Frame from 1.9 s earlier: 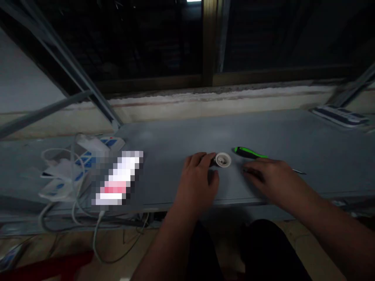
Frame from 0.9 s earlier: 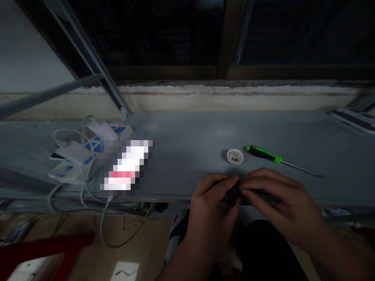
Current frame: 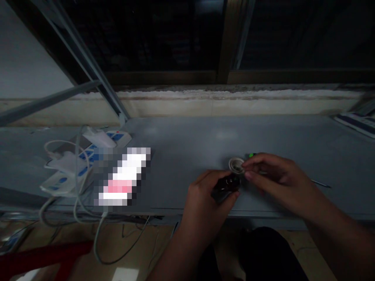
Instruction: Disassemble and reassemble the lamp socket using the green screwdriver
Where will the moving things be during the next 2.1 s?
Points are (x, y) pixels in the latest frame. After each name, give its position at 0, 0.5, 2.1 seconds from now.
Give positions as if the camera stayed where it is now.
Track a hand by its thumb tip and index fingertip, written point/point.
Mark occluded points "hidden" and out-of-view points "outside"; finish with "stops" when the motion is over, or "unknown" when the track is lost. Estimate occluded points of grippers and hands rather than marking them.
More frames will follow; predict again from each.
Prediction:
white lamp socket shell: (237, 165) (238, 162) (237, 174)
right hand: (244, 175)/(241, 169) (241, 167)/(241, 162) (231, 187)/(232, 172)

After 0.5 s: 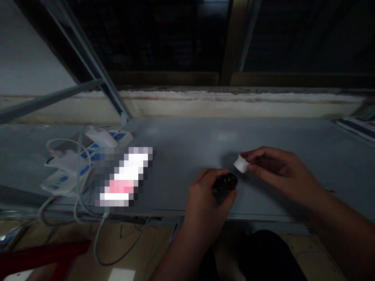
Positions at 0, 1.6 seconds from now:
white lamp socket shell: (241, 164) (240, 176)
right hand: (245, 169)/(245, 164) (235, 189)/(235, 174)

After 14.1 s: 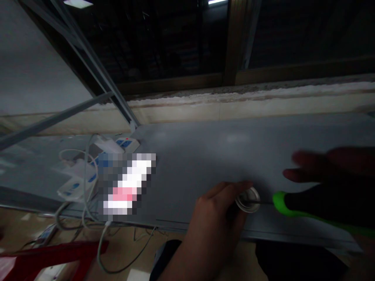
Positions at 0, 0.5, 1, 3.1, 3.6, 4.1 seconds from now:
black lamp socket plug base: (233, 209) (234, 207) hidden (225, 170) (227, 166) (234, 157)
white lamp socket shell: (248, 200) (246, 194) (228, 171) (217, 162) (220, 153) (228, 149)
green and black screwdriver: hidden hidden (298, 172) (274, 163) stops
left hand: (245, 210)/(256, 189) (246, 206)/(250, 182) (233, 178)/(226, 163) (222, 135)/(231, 132) (233, 171)/(225, 157) (232, 169)/(241, 155)

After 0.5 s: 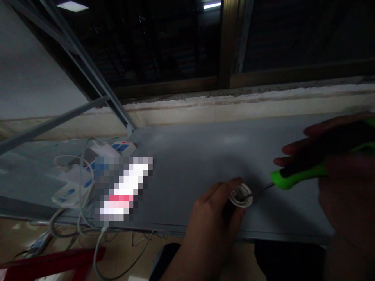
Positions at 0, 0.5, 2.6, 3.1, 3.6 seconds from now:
black lamp socket plug base: (229, 208) hidden (220, 172) (222, 169) (228, 160)
white lamp socket shell: (241, 195) (224, 173) (212, 165) (216, 156) (223, 152)
green and black screwdriver: hidden (290, 173) (268, 165) stops
left hand: (242, 207)/(245, 183) (229, 180)/(222, 165) (216, 138)/(225, 136) (228, 173)/(221, 160) (228, 171)/(236, 157)

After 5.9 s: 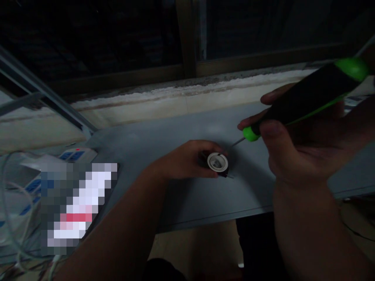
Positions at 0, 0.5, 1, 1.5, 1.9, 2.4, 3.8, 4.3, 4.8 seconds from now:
black lamp socket plug base: (223, 171) (219, 154) (215, 155) (216, 161) (218, 162) (217, 162) stops
white lamp socket shell: (217, 162) (209, 158) (215, 168) (217, 170) hidden hidden hidden hidden hidden
green and black screwdriver: hidden hidden (324, 94) (289, 96) (286, 99) (285, 104) (285, 108) (278, 113) (287, 116)
left hand: (221, 179)/(229, 161) (216, 160)/(206, 150) (220, 171)/(217, 151) (227, 183)/(225, 164) (226, 174)/(226, 167) (218, 171)/(223, 166) (217, 171)/(221, 167) stops

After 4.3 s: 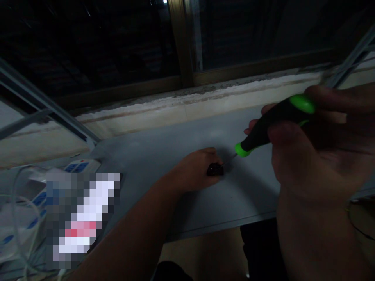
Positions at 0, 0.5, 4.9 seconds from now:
black lamp socket plug base: (215, 169) (215, 171) (210, 164)
green and black screwdriver: (264, 131) (273, 133) hidden
left hand: (218, 177)/(222, 173) (217, 178)/(223, 175) (213, 171)/(212, 158)
right hand: (270, 130)/(326, 100) (316, 94)/(345, 87) unknown

